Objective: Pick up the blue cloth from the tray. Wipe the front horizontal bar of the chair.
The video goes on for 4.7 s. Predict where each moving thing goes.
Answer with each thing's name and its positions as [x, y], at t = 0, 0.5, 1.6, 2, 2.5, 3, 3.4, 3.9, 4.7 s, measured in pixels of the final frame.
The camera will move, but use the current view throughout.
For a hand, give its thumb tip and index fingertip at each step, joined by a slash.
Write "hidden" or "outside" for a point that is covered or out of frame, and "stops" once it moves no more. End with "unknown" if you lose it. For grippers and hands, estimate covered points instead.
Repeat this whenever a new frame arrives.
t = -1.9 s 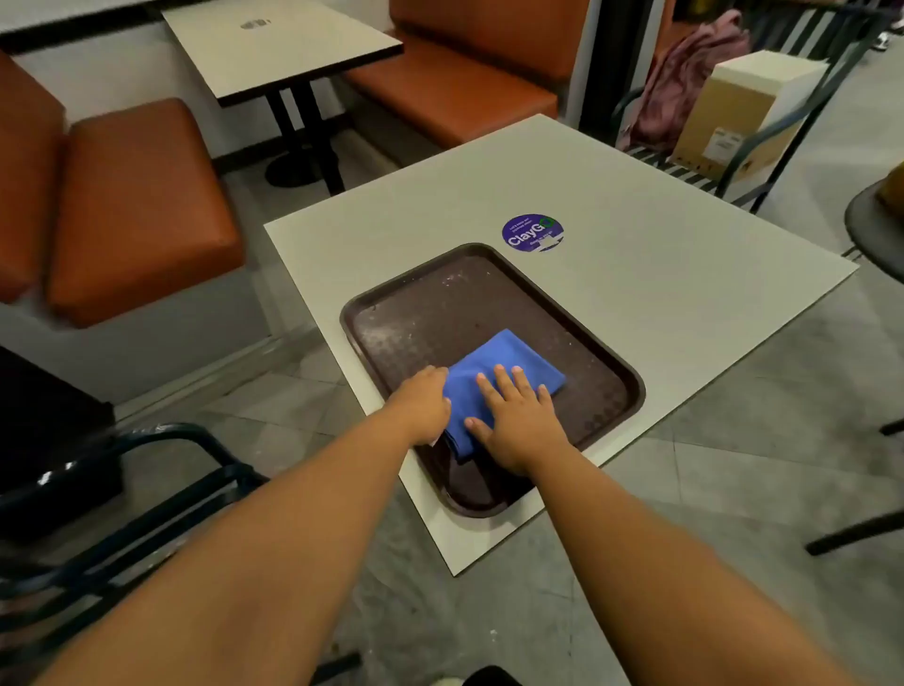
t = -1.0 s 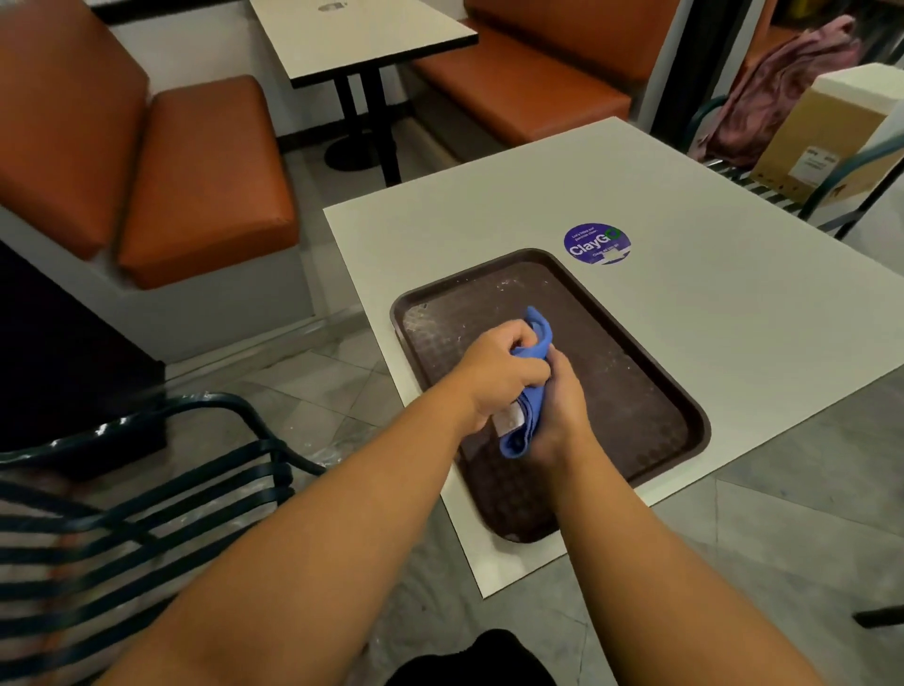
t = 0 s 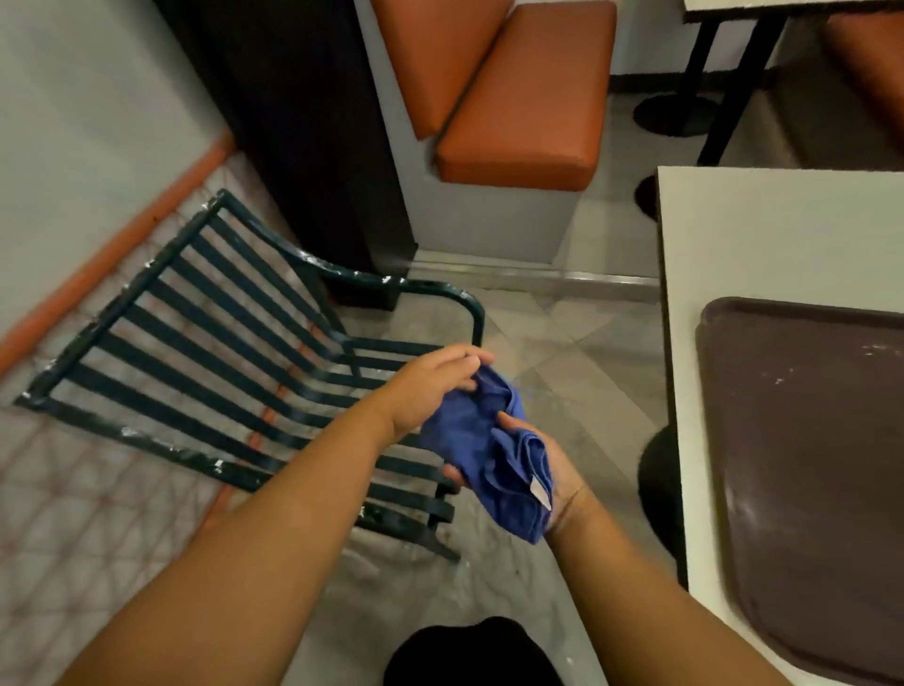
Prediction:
blue cloth: [492, 453] [424, 496] [389, 538] [390, 530] [388, 536] [410, 550] [411, 558] [416, 558] [382, 528]
left hand: [473, 362]/[494, 366] [352, 429]/[366, 416] [362, 506]/[367, 497] [363, 507]/[368, 497] [362, 508]/[369, 499] [364, 510]/[371, 497] [364, 511]/[373, 498] [365, 508]/[373, 498] [365, 508]/[373, 488]
right hand: [488, 414]/[458, 413] [417, 470]/[404, 473] [402, 514]/[391, 502] [387, 526]/[412, 497] [382, 545]/[405, 513] [438, 526]/[419, 524] [435, 528]/[416, 532] [437, 526]/[419, 532] [393, 513]/[401, 492]

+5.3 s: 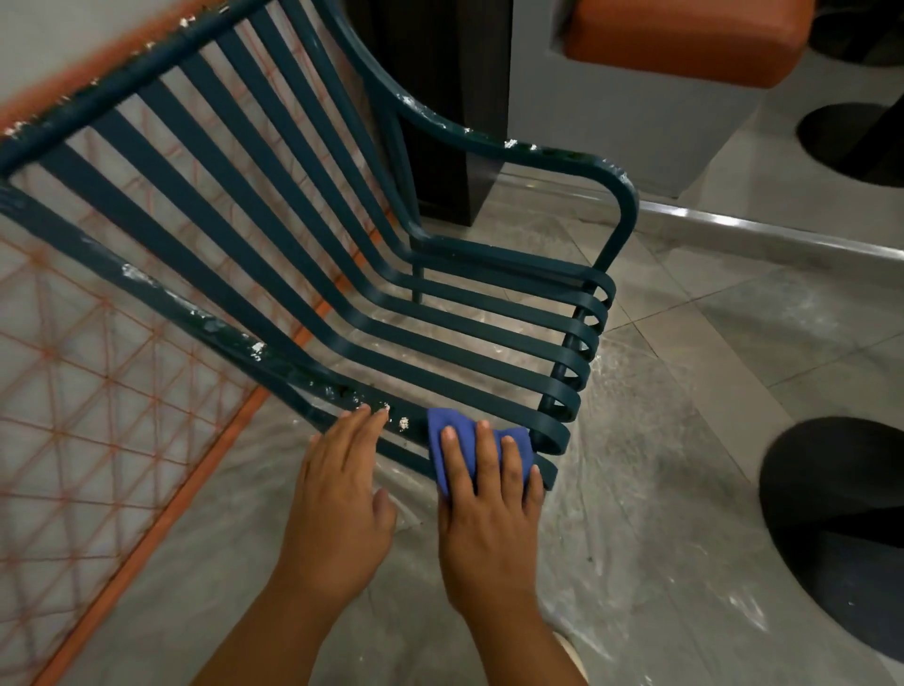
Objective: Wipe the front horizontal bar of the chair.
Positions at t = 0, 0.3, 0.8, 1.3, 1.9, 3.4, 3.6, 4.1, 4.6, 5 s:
blue cloth: [477, 447] [447, 472] [447, 446] [441, 475] [455, 471] [378, 421] [411, 451] [403, 431] [341, 403] [351, 412]
left hand: [384, 490]/[380, 407] [370, 500]/[360, 419] [391, 474]/[382, 404] [370, 473]/[343, 408] [371, 452]/[361, 391] [332, 462]/[316, 407] [330, 465]/[315, 409] [328, 448]/[296, 383] [299, 429]/[270, 363] [277, 447]/[248, 383]
right hand: [436, 499]/[457, 427] [449, 429]/[460, 422] [439, 463]/[459, 417] [449, 435]/[469, 416] [424, 394]/[430, 428] [355, 411]/[393, 409] [372, 378]/[391, 416] [408, 454]/[400, 379] [346, 417]/[346, 355] [341, 409]/[364, 387]

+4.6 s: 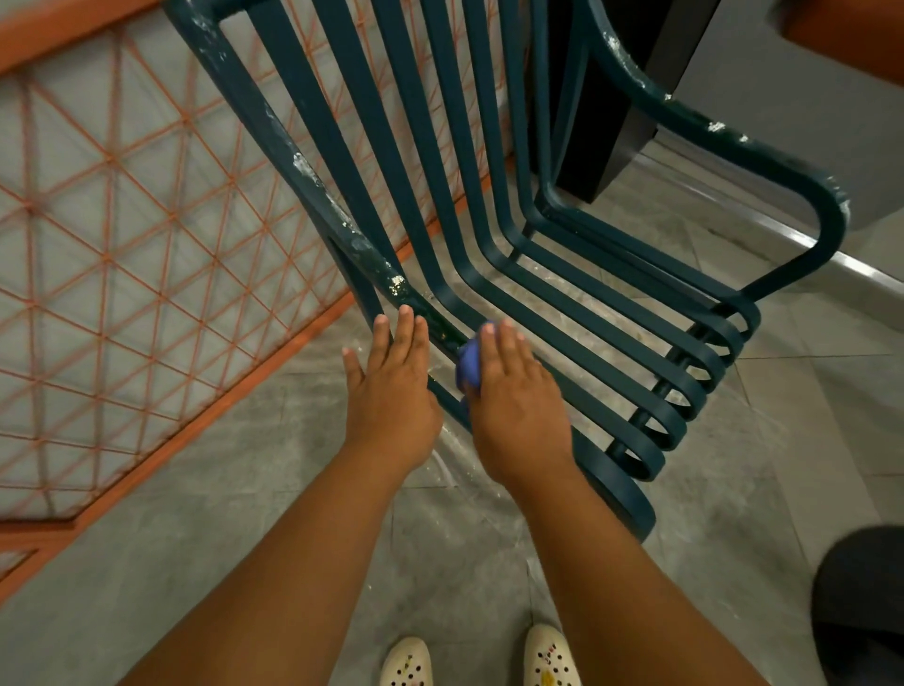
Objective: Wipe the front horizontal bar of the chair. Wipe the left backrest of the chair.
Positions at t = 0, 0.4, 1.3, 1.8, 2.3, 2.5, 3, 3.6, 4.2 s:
blue cloth: [472, 368] [476, 379] [471, 364] [470, 374] [475, 369] [463, 366] [478, 339] [424, 322] [426, 318]
left hand: [419, 379]/[412, 303] [395, 391]/[386, 317] [417, 407]/[405, 339] [425, 403]/[409, 340] [419, 412]/[404, 346] [433, 402]/[420, 341] [475, 355]/[481, 361] [495, 336]/[500, 308] [485, 353]/[497, 333]
right hand: [472, 383]/[492, 319] [470, 373]/[493, 356] [472, 373]/[491, 359] [463, 379]/[482, 344] [483, 383]/[497, 359] [453, 364]/[476, 352] [470, 311]/[494, 281] [504, 327]/[499, 313] [502, 327]/[510, 304]

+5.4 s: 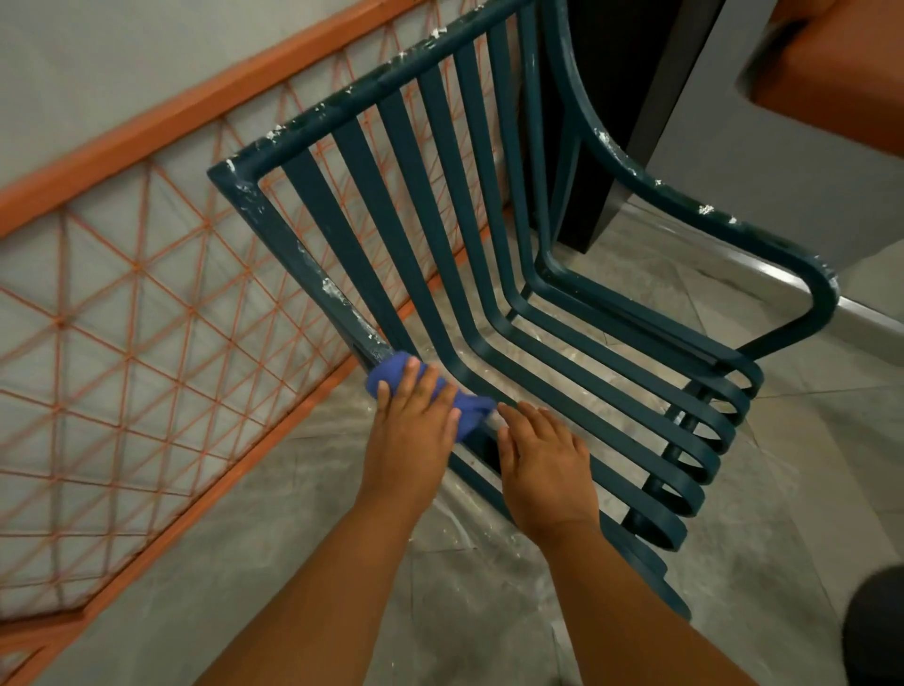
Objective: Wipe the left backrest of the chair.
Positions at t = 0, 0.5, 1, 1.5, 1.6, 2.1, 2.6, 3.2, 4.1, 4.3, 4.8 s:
blue cloth: [424, 390] [408, 378] [405, 367] [411, 361] [405, 360] [386, 363] [404, 381] [362, 355] [333, 294] [315, 291] [307, 270]
left hand: [451, 410]/[447, 380] [433, 403]/[429, 364] [434, 397]/[400, 352] [428, 373]/[377, 367] [415, 370]/[385, 360] [394, 361]/[385, 354] [426, 380]/[412, 373] [360, 341]/[363, 361] [342, 269]/[341, 292] [313, 272]/[330, 309] [308, 256]/[318, 286]
right hand: [504, 430]/[503, 403] [499, 433]/[499, 407] [499, 431]/[496, 414] [498, 434]/[494, 417] [497, 431]/[492, 421] [497, 432]/[492, 422] [460, 370]/[453, 364] [433, 384]/[426, 366] [414, 370]/[409, 347] [379, 353]/[373, 332] [377, 375]/[384, 342]

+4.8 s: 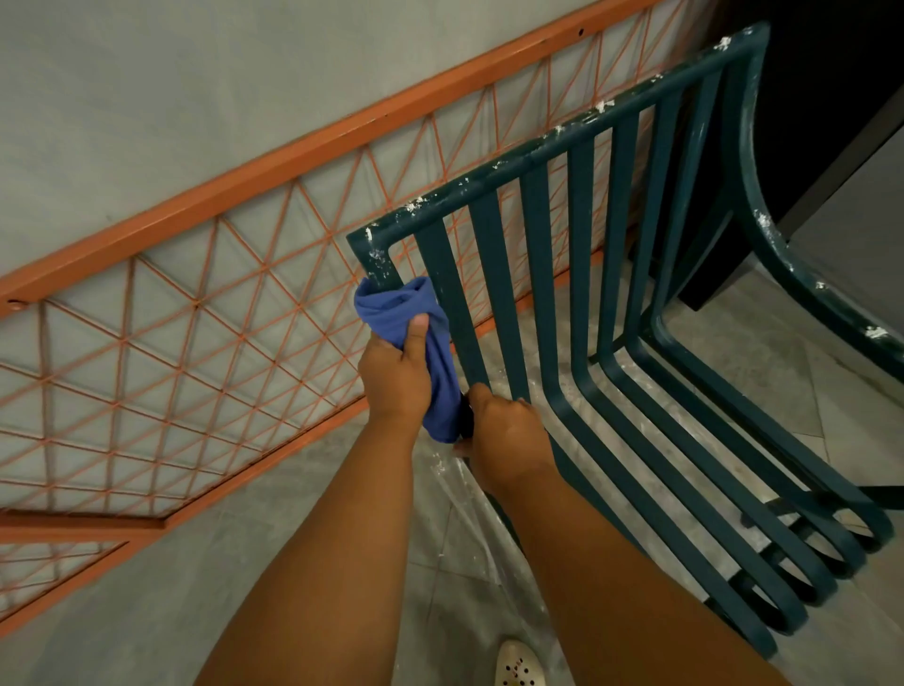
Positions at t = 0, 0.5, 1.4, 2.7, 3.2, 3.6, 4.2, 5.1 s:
blue cloth: [412, 328] [393, 289] [409, 326] [355, 235] [363, 235] [382, 263] [361, 234] [357, 186]
left hand: [417, 314]/[419, 345] [415, 276]/[394, 272] [424, 316]/[425, 302] [342, 216]/[373, 234] [368, 232]/[379, 225] [367, 232]/[378, 236] [342, 217]/[344, 208] [359, 194]/[317, 154]
right hand: [454, 439]/[467, 407] [455, 440]/[468, 400] [457, 441]/[469, 406] [455, 439]/[468, 399] [453, 440]/[467, 400] [451, 442]/[464, 399] [451, 439]/[464, 395] [398, 236]/[379, 194]

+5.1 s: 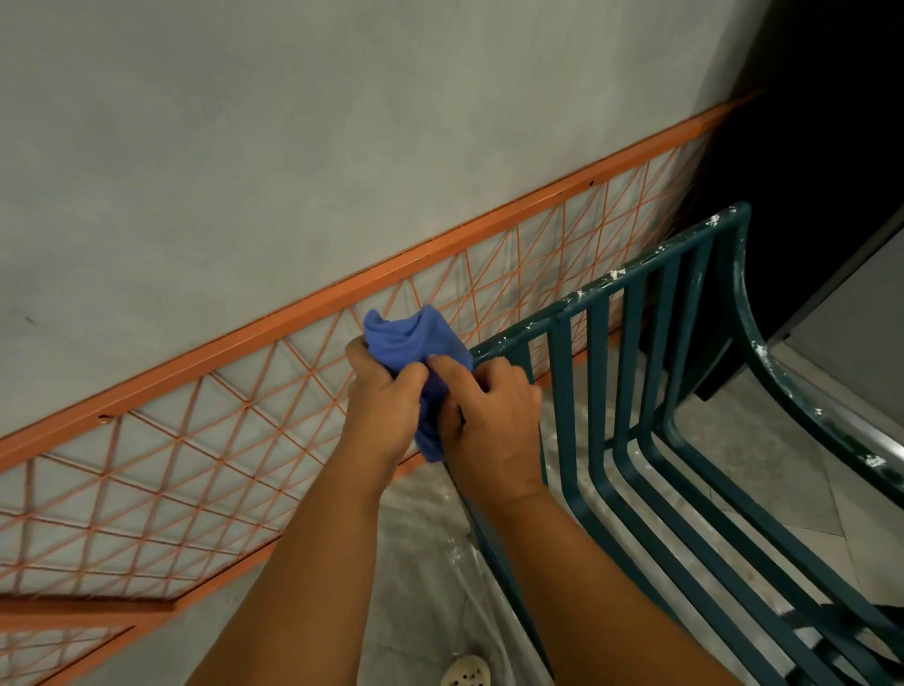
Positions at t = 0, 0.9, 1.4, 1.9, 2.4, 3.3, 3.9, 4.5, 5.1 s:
blue cloth: [420, 356] [437, 400] [471, 370] [488, 344] [462, 361] [479, 488] [495, 444] [520, 319] [557, 333]
left hand: [420, 361]/[389, 331] [352, 323]/[373, 342] [372, 330]/[392, 346] [395, 335]/[411, 355] [397, 326]/[410, 354] [426, 370]/[426, 373] [426, 368]/[424, 373] [455, 307]/[455, 290] [441, 300]/[439, 290]
right hand: [452, 398]/[438, 364] [392, 343]/[425, 371] [453, 337]/[461, 352] [438, 353]/[435, 362] [445, 404]/[434, 384] [486, 451]/[466, 435] [501, 459]/[485, 445] [490, 338]/[488, 323] [466, 327]/[484, 352]

